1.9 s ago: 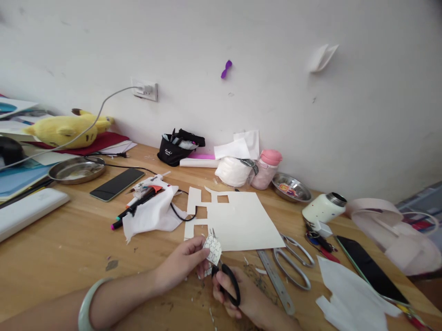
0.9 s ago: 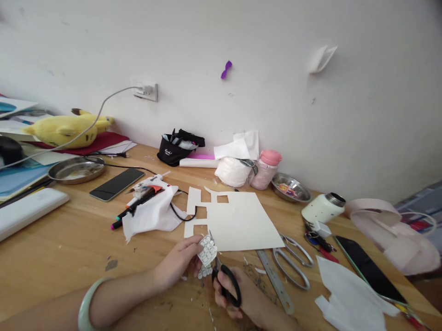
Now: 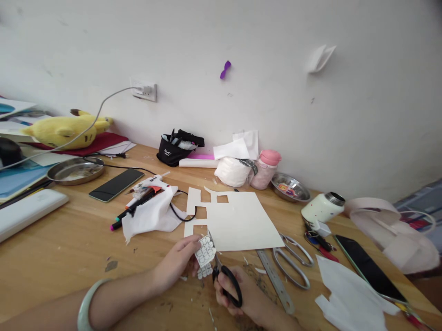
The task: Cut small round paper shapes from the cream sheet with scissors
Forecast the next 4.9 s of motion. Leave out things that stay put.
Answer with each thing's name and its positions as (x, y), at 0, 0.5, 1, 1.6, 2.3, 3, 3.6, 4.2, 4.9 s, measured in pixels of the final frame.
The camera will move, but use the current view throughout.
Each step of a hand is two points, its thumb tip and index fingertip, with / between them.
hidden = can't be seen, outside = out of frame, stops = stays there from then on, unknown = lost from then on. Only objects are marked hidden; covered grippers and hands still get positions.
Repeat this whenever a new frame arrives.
small paper piece with drawn circles: (205, 252) (202, 247) (201, 244) (200, 246) (199, 242) (197, 239) (198, 241) (198, 240) (202, 243)
left hand: (204, 243)/(204, 251) (202, 230)/(208, 251) (208, 238)/(204, 254) (209, 241)/(200, 258) (207, 239)/(196, 252) (205, 236)/(196, 249) (206, 238)/(196, 251) (206, 236)/(197, 249) (209, 241)/(201, 256)
right hand: (216, 273)/(219, 292) (216, 270)/(220, 289) (214, 273)/(218, 291) (217, 275)/(220, 295) (215, 277)/(220, 293) (214, 278)/(222, 294) (215, 282)/(225, 296) (215, 277)/(225, 292) (218, 271)/(220, 290)

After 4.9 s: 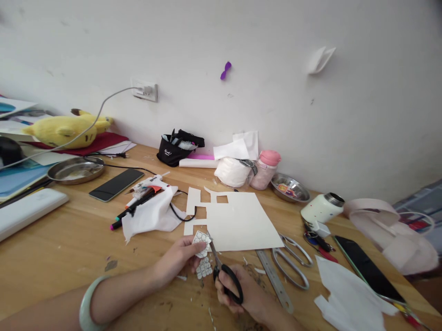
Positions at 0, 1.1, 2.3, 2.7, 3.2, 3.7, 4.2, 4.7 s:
small paper piece with drawn circles: (202, 243) (204, 250) (200, 244) (200, 243) (205, 246) (205, 248) (205, 254) (205, 253)
left hand: (209, 241)/(201, 256) (208, 250)/(200, 262) (205, 241)/(196, 251) (205, 240)/(196, 251) (209, 244)/(202, 258) (208, 246)/(202, 260) (207, 253)/(201, 266) (206, 252)/(200, 266)
right hand: (218, 271)/(220, 289) (225, 272)/(222, 293) (223, 274)/(224, 293) (222, 272)/(222, 292) (223, 269)/(220, 290) (228, 260)/(225, 285) (227, 272)/(220, 296) (225, 272)/(220, 294)

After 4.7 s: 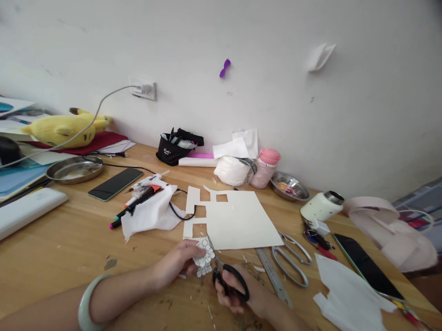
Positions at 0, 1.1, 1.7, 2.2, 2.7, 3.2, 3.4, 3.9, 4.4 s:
black-handled scissors: (220, 266) (219, 267) (220, 267) (220, 267) (220, 265) (220, 265) (220, 266) (227, 257) (231, 257)
small paper piece with drawn circles: (204, 252) (201, 248) (199, 245) (201, 247) (202, 248) (210, 251) (211, 252) (211, 257) (211, 259)
left hand: (206, 250)/(199, 264) (206, 246)/(195, 258) (204, 243)/(192, 253) (207, 243)/(196, 255) (207, 243)/(196, 259) (214, 250)/(206, 272) (214, 250)/(208, 274) (215, 257)/(207, 278) (215, 260)/(207, 276)
right hand: (224, 270)/(219, 292) (222, 273)/(221, 293) (220, 273)/(221, 293) (221, 273)/(222, 293) (222, 269)/(220, 290) (223, 267)/(217, 290) (221, 268)/(217, 290) (220, 260)/(219, 278) (217, 264)/(220, 282)

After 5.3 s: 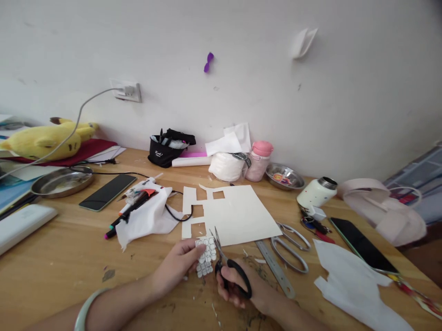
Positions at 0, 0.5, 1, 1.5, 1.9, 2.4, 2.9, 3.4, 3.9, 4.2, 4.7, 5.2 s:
small paper piece with drawn circles: (206, 249) (208, 252) (208, 252) (206, 249) (203, 248) (203, 248) (201, 245) (202, 244) (200, 240) stops
right hand: (221, 266)/(221, 291) (220, 268)/(223, 292) (220, 270)/(222, 292) (220, 270)/(227, 291) (217, 272)/(229, 294) (218, 269)/(226, 294) (217, 272)/(227, 294) (217, 274)/(230, 297) (216, 275)/(230, 300) (217, 275)/(229, 299) (217, 279)/(231, 294) (215, 281)/(231, 299)

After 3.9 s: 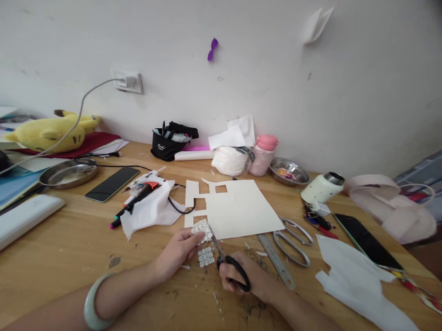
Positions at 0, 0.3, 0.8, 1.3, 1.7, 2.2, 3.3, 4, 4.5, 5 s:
left hand: (208, 231)/(195, 249) (208, 232)/(196, 250) (208, 232)/(197, 249) (210, 235)/(205, 254) (210, 240)/(200, 260) (208, 235)/(203, 254) (206, 235)/(203, 253) (204, 230)/(198, 251) (214, 242)/(215, 264) (214, 243)/(216, 267)
right hand: (218, 266)/(231, 289) (218, 265)/(230, 288) (219, 269)/(232, 283) (216, 271)/(232, 288) (216, 275)/(233, 290) (213, 274)/(233, 287) (214, 273)/(232, 286) (215, 268)/(232, 286) (218, 263)/(228, 279) (216, 264)/(228, 281)

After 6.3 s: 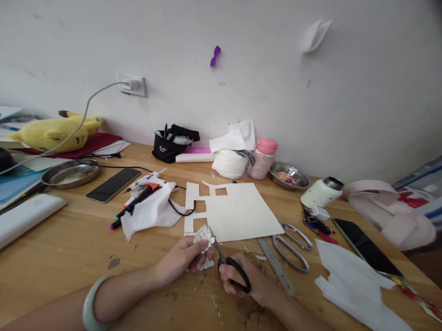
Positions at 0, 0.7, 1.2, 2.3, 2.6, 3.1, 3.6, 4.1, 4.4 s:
left hand: (210, 239)/(208, 260) (211, 239)/(208, 260) (208, 236)/(205, 256) (209, 239)/(201, 262) (209, 238)/(202, 261) (207, 235)/(202, 256) (205, 233)/(200, 252) (204, 230)/(197, 248) (204, 229)/(195, 248)

